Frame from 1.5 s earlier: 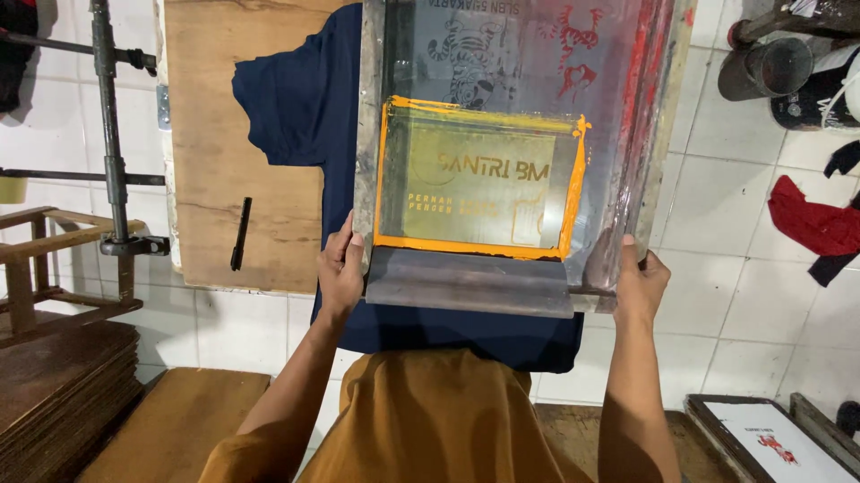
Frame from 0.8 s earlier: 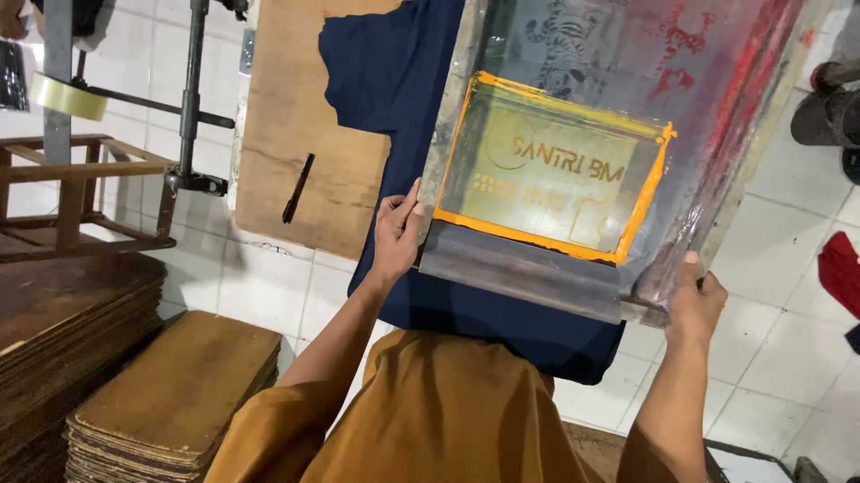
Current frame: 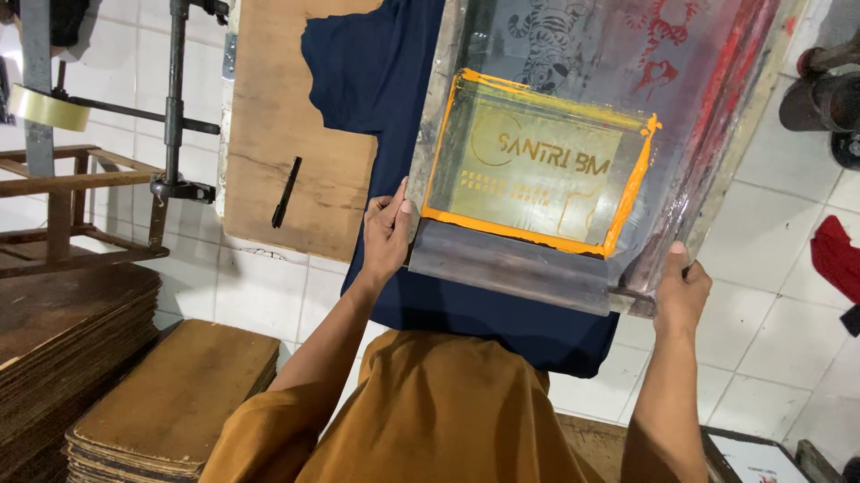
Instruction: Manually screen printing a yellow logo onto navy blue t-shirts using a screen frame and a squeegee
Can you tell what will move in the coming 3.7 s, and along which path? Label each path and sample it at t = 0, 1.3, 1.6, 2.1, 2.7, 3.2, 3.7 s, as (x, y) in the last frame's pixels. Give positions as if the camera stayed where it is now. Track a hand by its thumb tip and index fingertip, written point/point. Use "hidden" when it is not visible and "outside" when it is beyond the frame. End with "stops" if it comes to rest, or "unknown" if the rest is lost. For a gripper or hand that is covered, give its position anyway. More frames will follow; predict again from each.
screen printing frame: (587, 134) (581, 129) (577, 129) (580, 123) (578, 110) (576, 121) (576, 133)
grey metal squeegee: (509, 266) (527, 243) (542, 217) (581, 77) (555, 160) (564, 119) (514, 252)
left hand: (405, 206)/(405, 181) (406, 201)/(404, 173) (404, 200)/(403, 173) (405, 200)/(403, 172) (403, 192)/(401, 163) (400, 191)/(400, 163) (404, 200)/(403, 172)
right hand: (680, 246)/(681, 282) (510, 262)/(504, 234) (524, 233)/(527, 218) (561, 81)/(582, 70) (541, 165)/(533, 149) (557, 131)/(545, 113) (502, 266)/(499, 248)

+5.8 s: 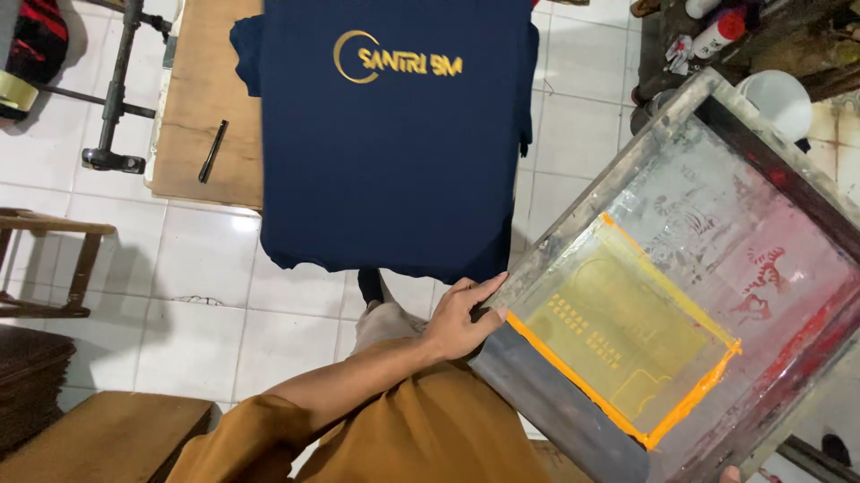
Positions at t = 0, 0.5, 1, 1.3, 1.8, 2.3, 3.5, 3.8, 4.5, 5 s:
screen printing frame: (699, 288) (694, 288) (665, 262) (568, 193) (482, 145) (478, 148) (486, 145) (484, 145) (479, 144) (476, 136)
grey metal squeegee: (558, 407) (568, 403) (551, 369) (498, 306) (454, 244) (451, 238) stops
left hand: (500, 312)/(503, 273) (506, 310)/(509, 269) (489, 296)/(490, 258) (412, 251)/(410, 229) (360, 213)/(353, 196) stops

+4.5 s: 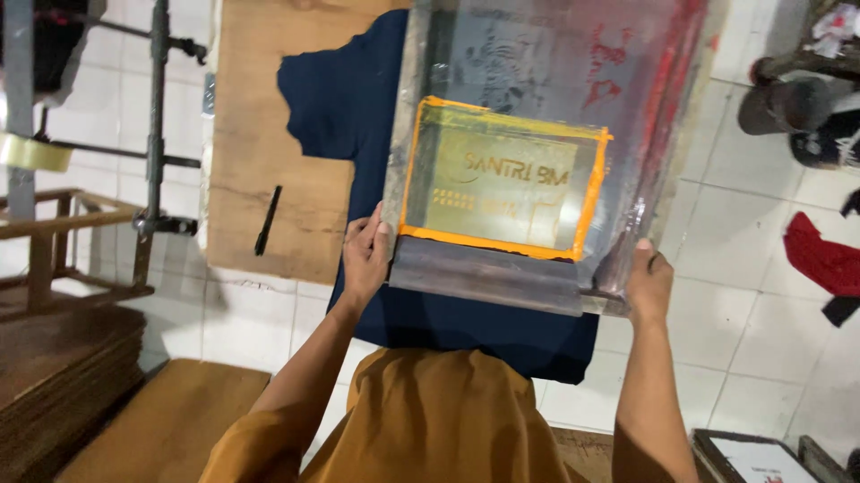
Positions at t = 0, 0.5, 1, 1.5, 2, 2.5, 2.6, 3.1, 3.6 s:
screen printing frame: (540, 141) (538, 132) (542, 134) (545, 144) (537, 132) (536, 128) (536, 123) (537, 131) (533, 144)
grey metal squeegee: (485, 275) (485, 275) (485, 275) (514, 221) (533, 112) (526, 127) (522, 122) (525, 126) (485, 264)
right hand: (643, 244)/(640, 253) (643, 240)/(641, 249) (571, 263)/(602, 242) (499, 237)/(501, 217) (516, 124)/(528, 108) (515, 143)/(507, 129) (514, 143)/(505, 125) (520, 146)/(510, 134) (476, 267)/(468, 251)

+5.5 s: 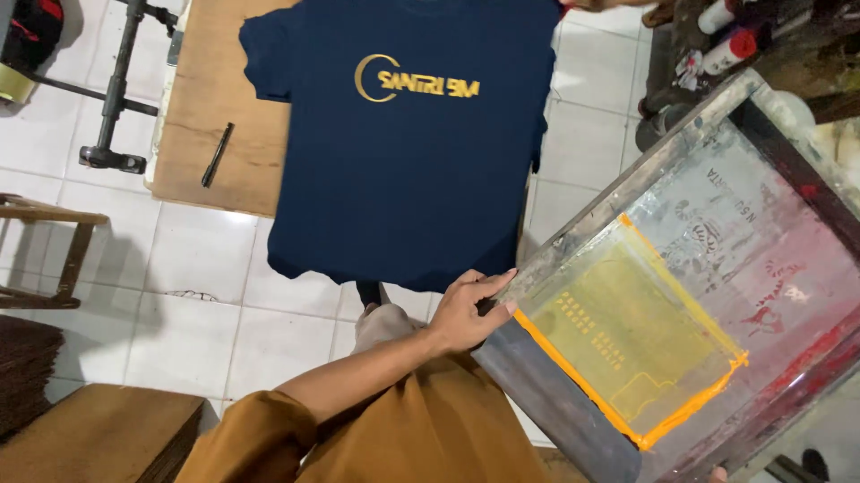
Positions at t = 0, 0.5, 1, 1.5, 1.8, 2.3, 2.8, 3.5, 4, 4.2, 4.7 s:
screen printing frame: (712, 282) (726, 294) (710, 271) (512, 151) (503, 142) stops
grey metal squeegee: (558, 400) (585, 406) (576, 382) (468, 258) (462, 245) (462, 237) stops
left hand: (510, 308)/(509, 273) (535, 308)/(535, 271) (532, 290)/(532, 251) (375, 218)/(372, 198) (374, 203)/(367, 186) (374, 193)/(368, 175) (373, 198)/(370, 177) (375, 193)/(372, 178) (373, 197)/(370, 176) (374, 196)/(372, 175) (376, 190)/(373, 171)

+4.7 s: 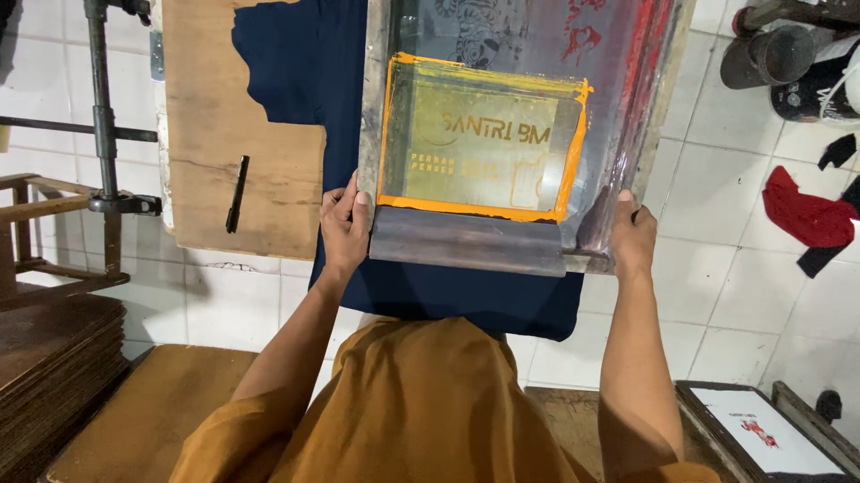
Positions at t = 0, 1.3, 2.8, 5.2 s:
screen printing frame: (517, 107) (513, 109) (499, 99) (689, 407)
grey metal squeegee: (468, 241) (466, 236) (486, 150) outside
left hand: (359, 197)/(353, 171) (359, 199)/(352, 173) (348, 188)/(343, 162) (476, 374)/(482, 328)
right hand: (626, 196)/(619, 210) (459, 262)/(449, 233) (472, 162)/(461, 148) unknown

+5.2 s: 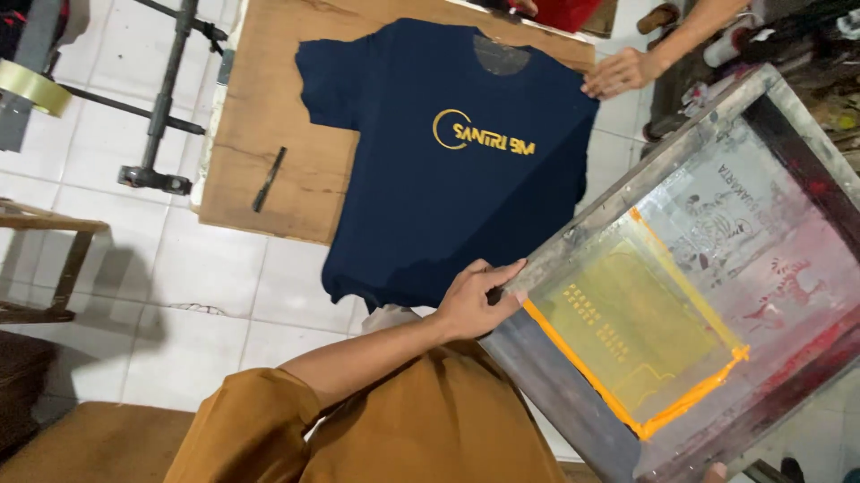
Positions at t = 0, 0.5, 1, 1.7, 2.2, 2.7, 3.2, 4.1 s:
screen printing frame: (712, 275) (722, 295) (724, 275) (686, 226) (518, 126) (516, 118) (522, 122) (517, 127)
grey metal squeegee: (562, 389) (575, 413) (578, 388) (565, 333) (481, 227) (478, 219) stops
left hand: (522, 299)/(524, 259) (531, 321)/(532, 279) (540, 295)/(542, 258) (516, 239)/(515, 208) (390, 181)/(388, 161) (388, 174)/(385, 157) (394, 175)/(389, 161) (393, 170)/(392, 151)

